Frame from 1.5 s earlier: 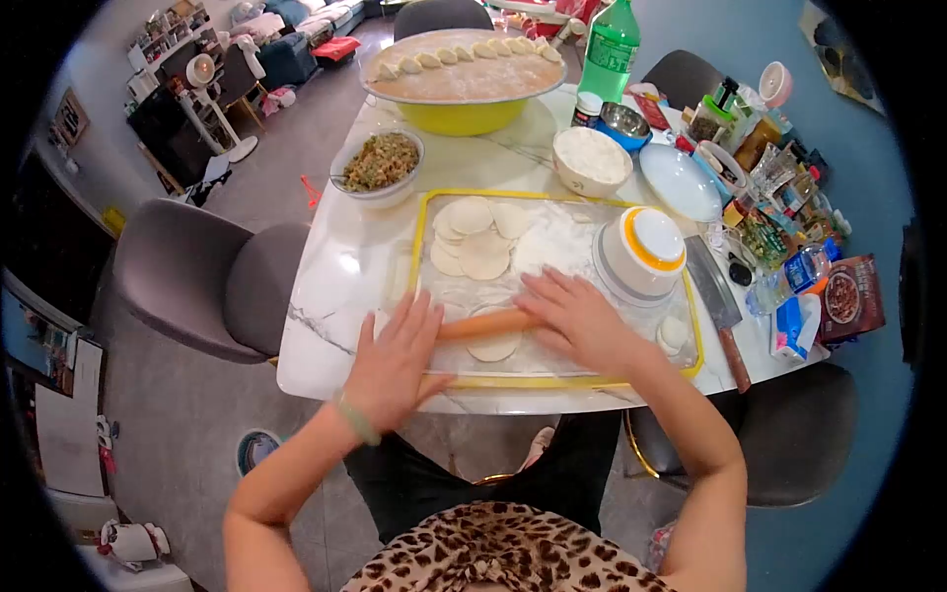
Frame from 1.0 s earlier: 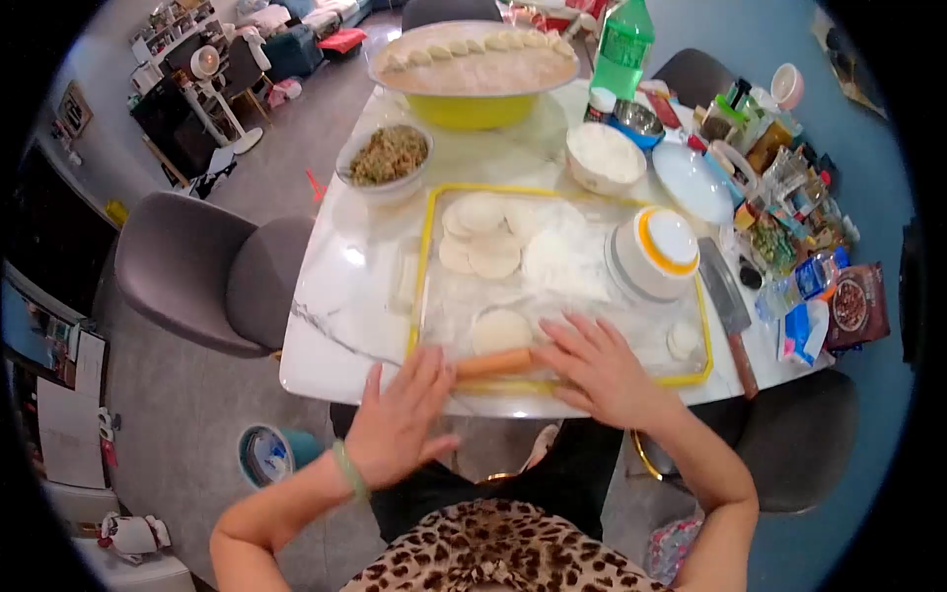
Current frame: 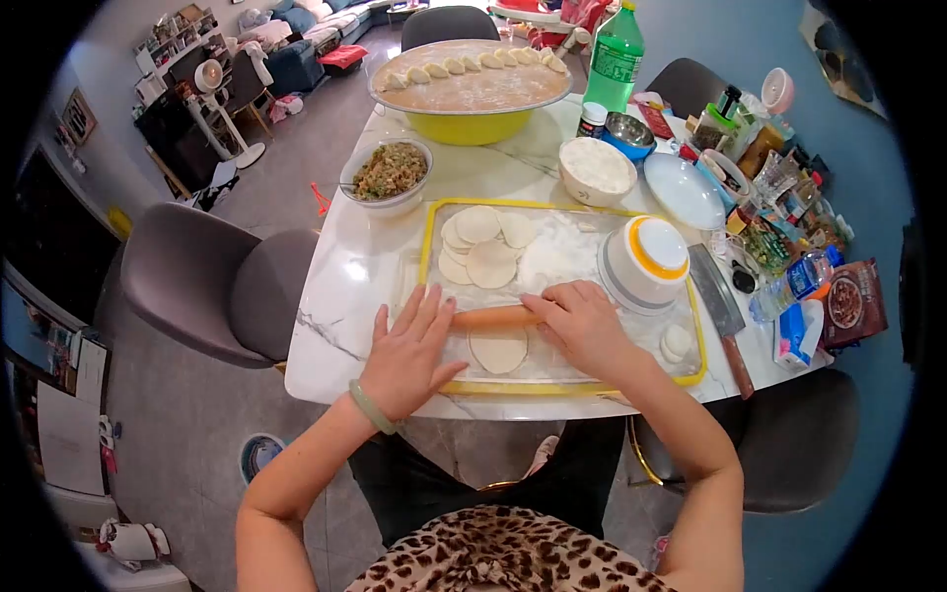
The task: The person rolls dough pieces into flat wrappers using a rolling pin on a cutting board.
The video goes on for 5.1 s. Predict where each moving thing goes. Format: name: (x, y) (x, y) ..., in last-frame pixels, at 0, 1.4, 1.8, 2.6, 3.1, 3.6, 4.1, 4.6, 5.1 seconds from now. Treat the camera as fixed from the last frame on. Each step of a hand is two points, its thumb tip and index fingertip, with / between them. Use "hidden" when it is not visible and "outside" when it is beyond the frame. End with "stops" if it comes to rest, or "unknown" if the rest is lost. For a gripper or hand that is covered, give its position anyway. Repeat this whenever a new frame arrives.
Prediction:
wooden rolling pin: (494, 317) (739, 318) (746, 327) (616, 274) (617, 291) (627, 313) (634, 320) (569, 295) (503, 359)
left hand: (443, 348)/(433, 279) (557, 285)/(581, 230) (656, 336)/(663, 323) (558, 325)/(573, 287) (454, 349)/(455, 293) (481, 306)/(487, 282) (511, 366)/(523, 322) (515, 374)/(529, 318) (459, 398)/(447, 325)
right hand: (534, 304)/(516, 279) (741, 363)/(756, 330) (741, 374)/(754, 340) (637, 310)/(639, 272) (637, 325)/(636, 290) (646, 349)/(647, 311) (653, 355)/(653, 321) (600, 321)/(598, 283) (538, 354)/(518, 319)

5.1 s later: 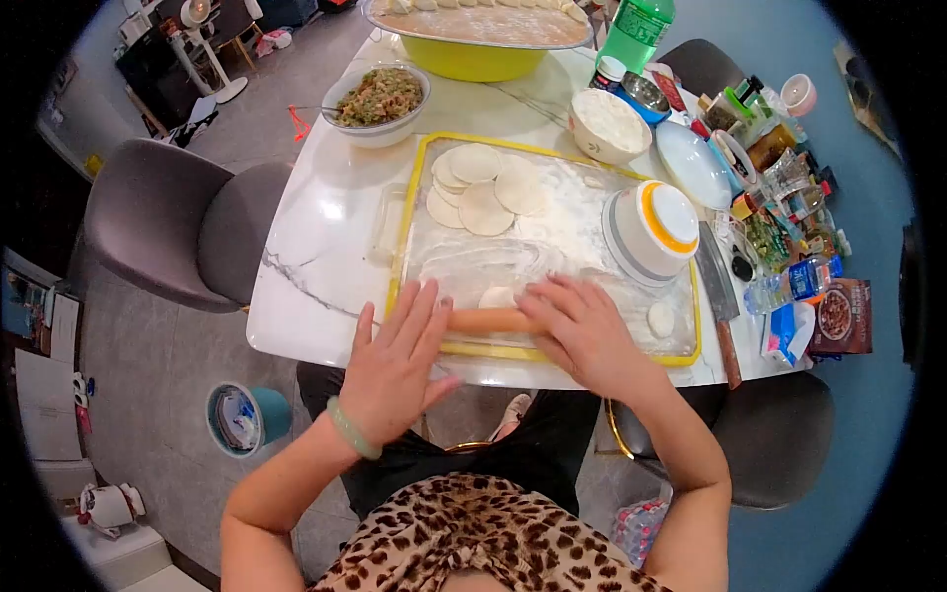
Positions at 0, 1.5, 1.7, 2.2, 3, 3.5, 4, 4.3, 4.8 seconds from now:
wooden rolling pin: (491, 320) (494, 323) (486, 281) (495, 292) (505, 311) (544, 231) (581, 261) (626, 265) (743, 299)
round dough wrapper: (499, 300) (499, 300) (499, 300) (499, 300) (499, 300) (511, 306) (479, 341) (426, 233) (477, 172)
left hand: (438, 360)/(431, 277) (433, 360)/(427, 272) (439, 291)/(426, 211) (439, 309)/(436, 229) (436, 361)/(439, 277) (490, 330)/(510, 245) (470, 335)/(494, 296) (418, 188)/(426, 177) (644, 327)/(673, 289)
right hand: (529, 318)/(511, 277) (530, 317)/(516, 269) (519, 273)/(506, 228) (532, 293)/(519, 246) (551, 309)/(539, 263) (575, 249)/(573, 216) (620, 293)/(626, 252) (656, 313)/(665, 269) (733, 353)/(747, 321)

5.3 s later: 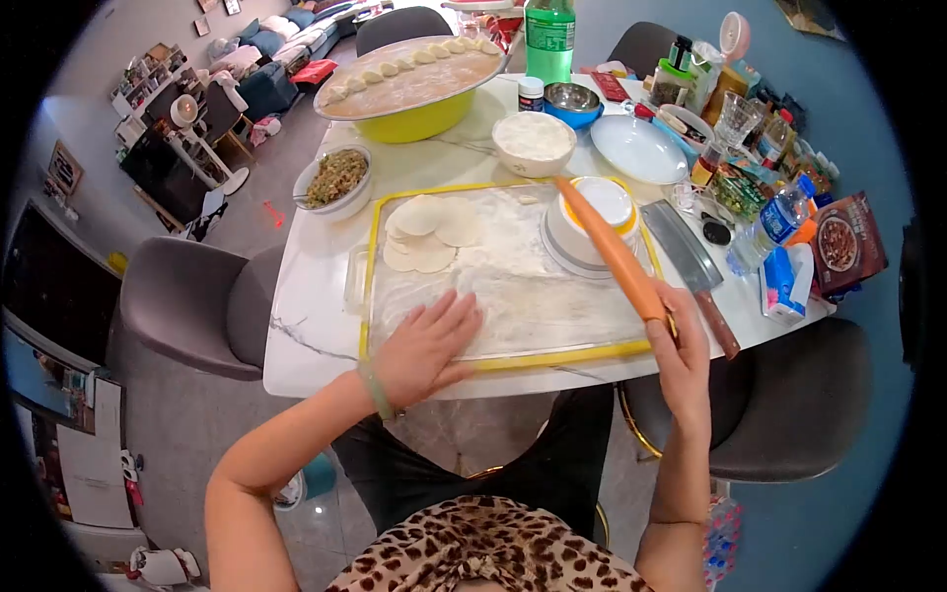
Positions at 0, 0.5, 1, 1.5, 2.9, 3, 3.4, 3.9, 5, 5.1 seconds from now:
wooden rolling pin: (614, 253) (436, 324) (448, 332) (434, 334) (440, 347) (434, 332) (428, 328) (551, 259) (578, 277) (578, 277)
left hand: (451, 344)/(457, 286) (388, 351)/(370, 281) (403, 378)/(376, 305) (405, 380)/(380, 309) (396, 411)/(385, 333) (394, 388)/(380, 315) (396, 379)/(376, 311) (428, 333)/(414, 272) (353, 338)/(351, 302) (351, 323)/(356, 287)
right hand: (637, 305)/(638, 265) (469, 307)/(443, 285) (483, 323)/(457, 287) (469, 326)/(443, 291) (493, 346)/(462, 303) (482, 341)/(450, 300) (473, 314)/(441, 285) (580, 276)/(576, 245) (426, 277)/(428, 270) (421, 272)/(423, 262)

